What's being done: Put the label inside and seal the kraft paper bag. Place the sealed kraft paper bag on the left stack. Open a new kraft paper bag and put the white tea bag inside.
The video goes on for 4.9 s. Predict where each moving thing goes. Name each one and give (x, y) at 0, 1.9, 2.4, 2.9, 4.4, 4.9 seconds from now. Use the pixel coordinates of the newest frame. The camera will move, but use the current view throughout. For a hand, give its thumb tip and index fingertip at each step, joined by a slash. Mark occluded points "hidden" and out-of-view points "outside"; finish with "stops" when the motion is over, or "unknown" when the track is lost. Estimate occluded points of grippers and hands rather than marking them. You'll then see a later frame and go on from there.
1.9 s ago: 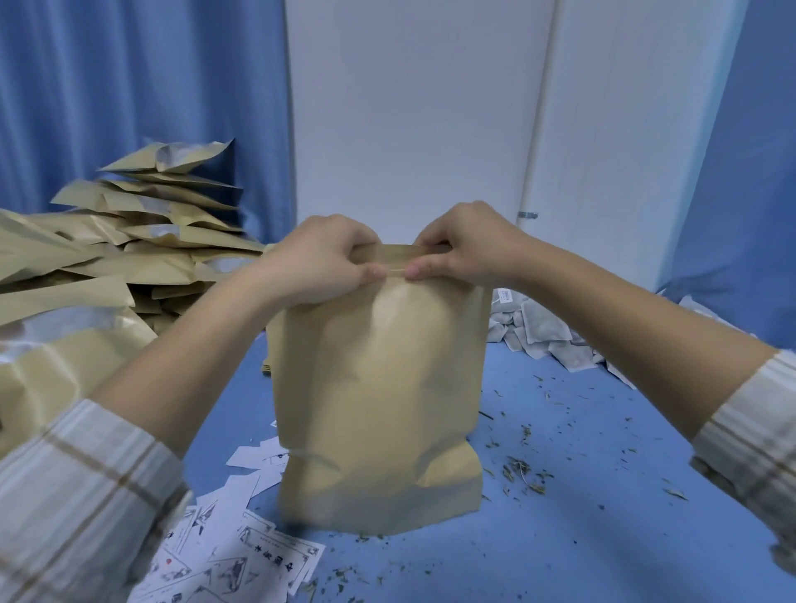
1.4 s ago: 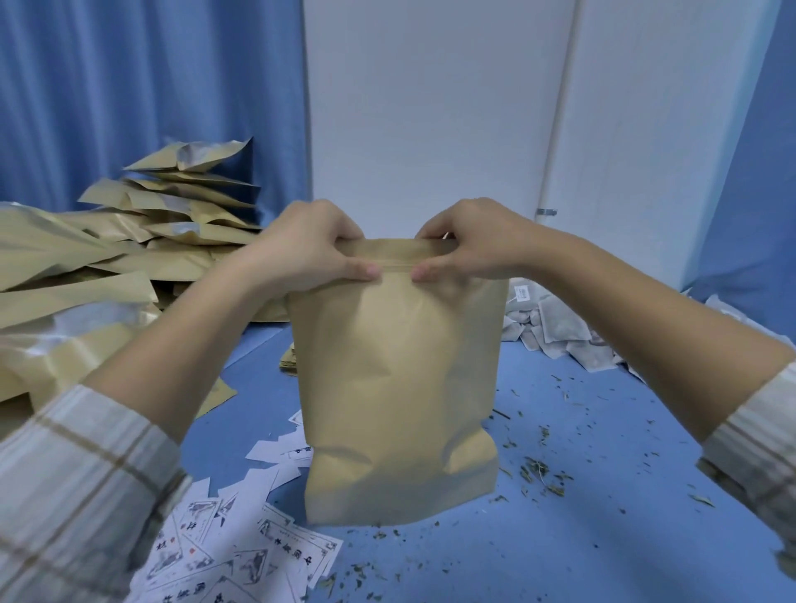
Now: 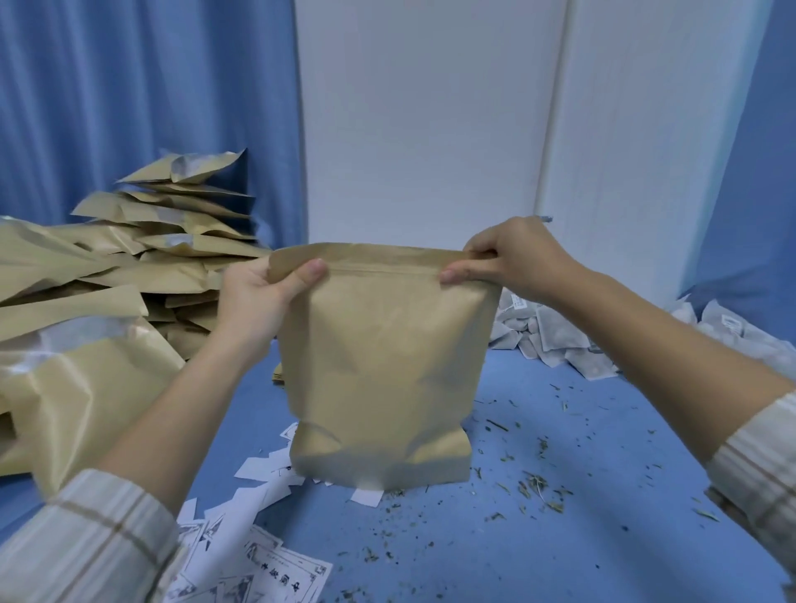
kraft paper bag: (383, 363) outside stops
kraft paper bag: hidden (400, 355) (400, 355) (383, 358) (327, 414) (309, 414)
right hand: (439, 275)/(485, 278) outside (270, 345)/(273, 352) (360, 395)/(374, 379) (384, 413)/(386, 414) (367, 421)/(359, 424)

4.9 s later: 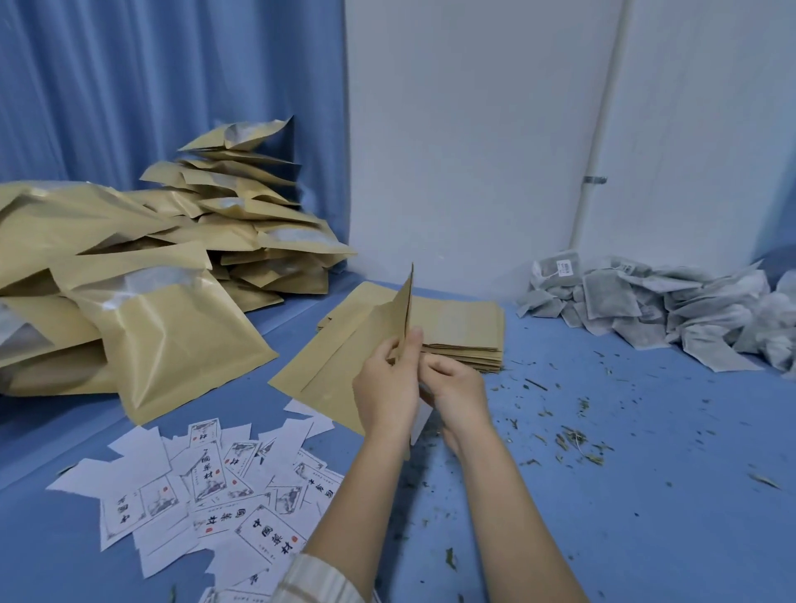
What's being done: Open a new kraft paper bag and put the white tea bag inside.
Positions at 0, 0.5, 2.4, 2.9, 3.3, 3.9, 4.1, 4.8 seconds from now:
kraft paper bag: (351, 358) (354, 361) hidden (453, 334) (470, 328) (477, 314) (462, 313) (467, 312)
left hand: (416, 324)/(417, 347) (416, 353)/(427, 376) unknown
right hand: (406, 360)/(399, 363) (430, 357)/(427, 367) unknown

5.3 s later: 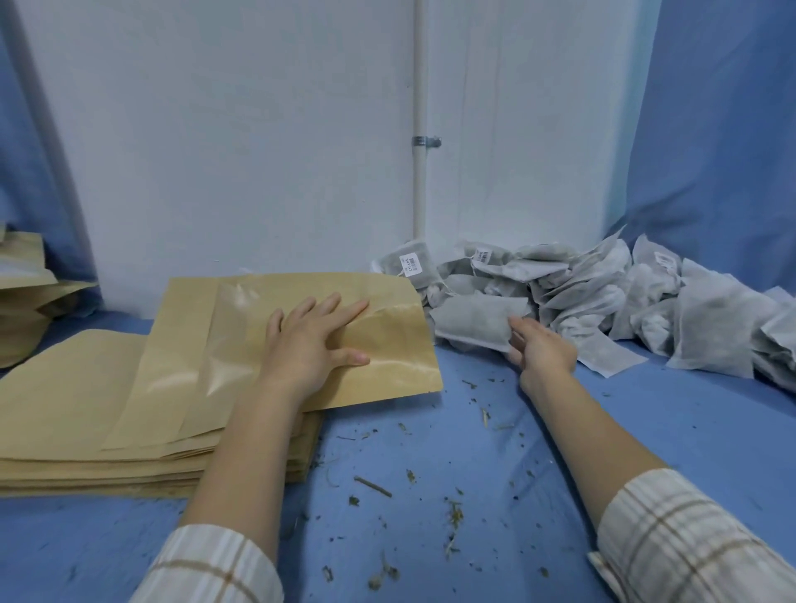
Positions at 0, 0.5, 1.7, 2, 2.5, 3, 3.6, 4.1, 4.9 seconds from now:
kraft paper bag: (276, 354) (305, 347) (259, 361) (284, 362) (298, 377) (283, 367) (255, 376) (289, 359) (360, 384)
white tea bag: (479, 321) (457, 307) hidden hidden hidden hidden hidden hidden hidden
white tea bag: (463, 286) hidden (460, 298) (446, 319) hidden hidden hidden hidden hidden
white tea bag: hidden hidden hidden (471, 300) (471, 300) (471, 300) (479, 316) (458, 379) hidden
left hand: (369, 348)/(367, 290) (380, 352)/(381, 285) (365, 350)/(362, 294) (373, 355)/(379, 299) (430, 348)/(418, 298) (406, 313)/(401, 300) (363, 294)/(359, 284) (408, 319)/(408, 303) (474, 288)/(465, 282)
right hand: (503, 316)/(512, 320) (451, 304)/(461, 296) (484, 305)/(497, 296) (448, 317)/(449, 310) (411, 336)/(400, 337) (404, 346)/(399, 357) (482, 310)/(486, 301) (429, 333)/(420, 330) (560, 353)/(564, 368)

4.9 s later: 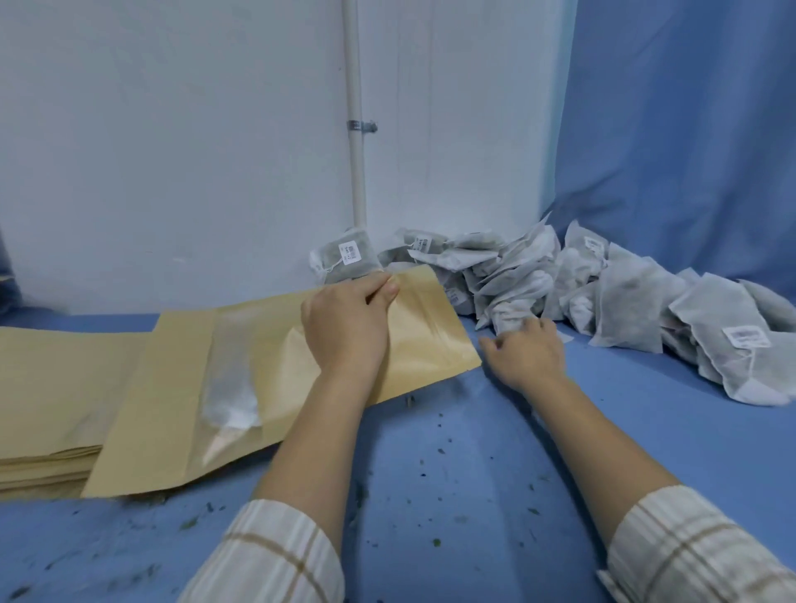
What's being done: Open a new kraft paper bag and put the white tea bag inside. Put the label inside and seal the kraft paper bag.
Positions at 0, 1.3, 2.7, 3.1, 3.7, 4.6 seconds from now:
kraft paper bag: (276, 373) (307, 370) (340, 363) (254, 335) hidden hidden
left hand: (392, 274)/(386, 268) (424, 290)/(420, 281) (442, 293)/(442, 285) (387, 239)/(393, 230) unknown
right hand: (488, 336)/(494, 350) (439, 311)/(433, 328) unknown

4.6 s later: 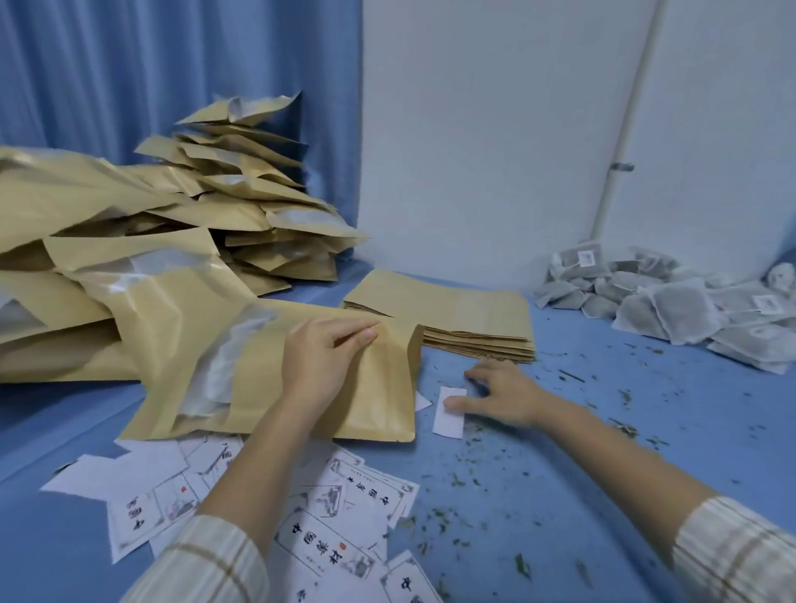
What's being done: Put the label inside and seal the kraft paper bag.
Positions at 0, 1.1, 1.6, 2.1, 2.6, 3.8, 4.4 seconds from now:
kraft paper bag: (276, 373) (442, 254) (429, 253) (452, 260) (476, 283) (475, 297) (477, 293)
left hand: (371, 329)/(375, 320) (463, 125)/(445, 118) (404, 139)/(411, 127) (377, 116)/(383, 124) (424, 138)/(423, 136) (406, 145)/(411, 161) (387, 138)/(377, 164)
right hand: (444, 402)/(466, 382) (414, 215)/(420, 233) (408, 61)/(422, 143) (540, 124)/(565, 148) (456, 152)/(453, 125) (424, 146)/(444, 160) (439, 166)/(462, 167)

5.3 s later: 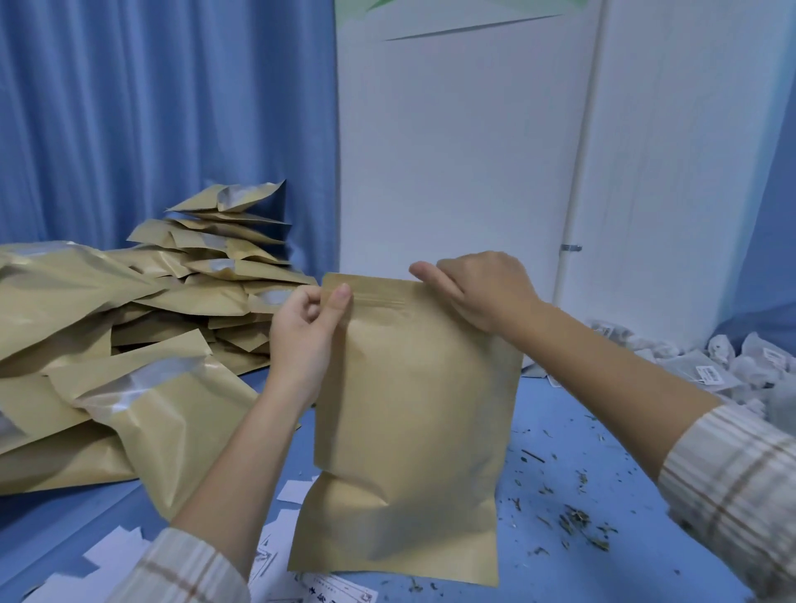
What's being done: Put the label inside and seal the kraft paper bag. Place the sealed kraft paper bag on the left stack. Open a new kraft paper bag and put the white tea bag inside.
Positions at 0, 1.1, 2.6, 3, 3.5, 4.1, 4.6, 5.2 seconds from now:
kraft paper bag: (410, 429) (379, 421) outside outside outside hidden hidden hidden
kraft paper bag: (483, 403) (483, 403) (483, 403) (483, 403) (483, 403) (407, 346) (400, 312) (430, 520)
left hand: (344, 283)/(334, 309) (333, 340)/(316, 318) (71, 335)/(120, 321) (220, 369)/(224, 355) (384, 400)/(399, 397) (401, 379)/(412, 395) (343, 376)/(348, 326) (327, 502)/(338, 412)
right hand: (412, 261)/(456, 294) (455, 331)/(444, 327) (26, 262)/(54, 277) (185, 304)/(184, 318) (379, 381)/(380, 382) (398, 440)/(393, 409) (388, 363)/(366, 361) (430, 400)/(426, 401)

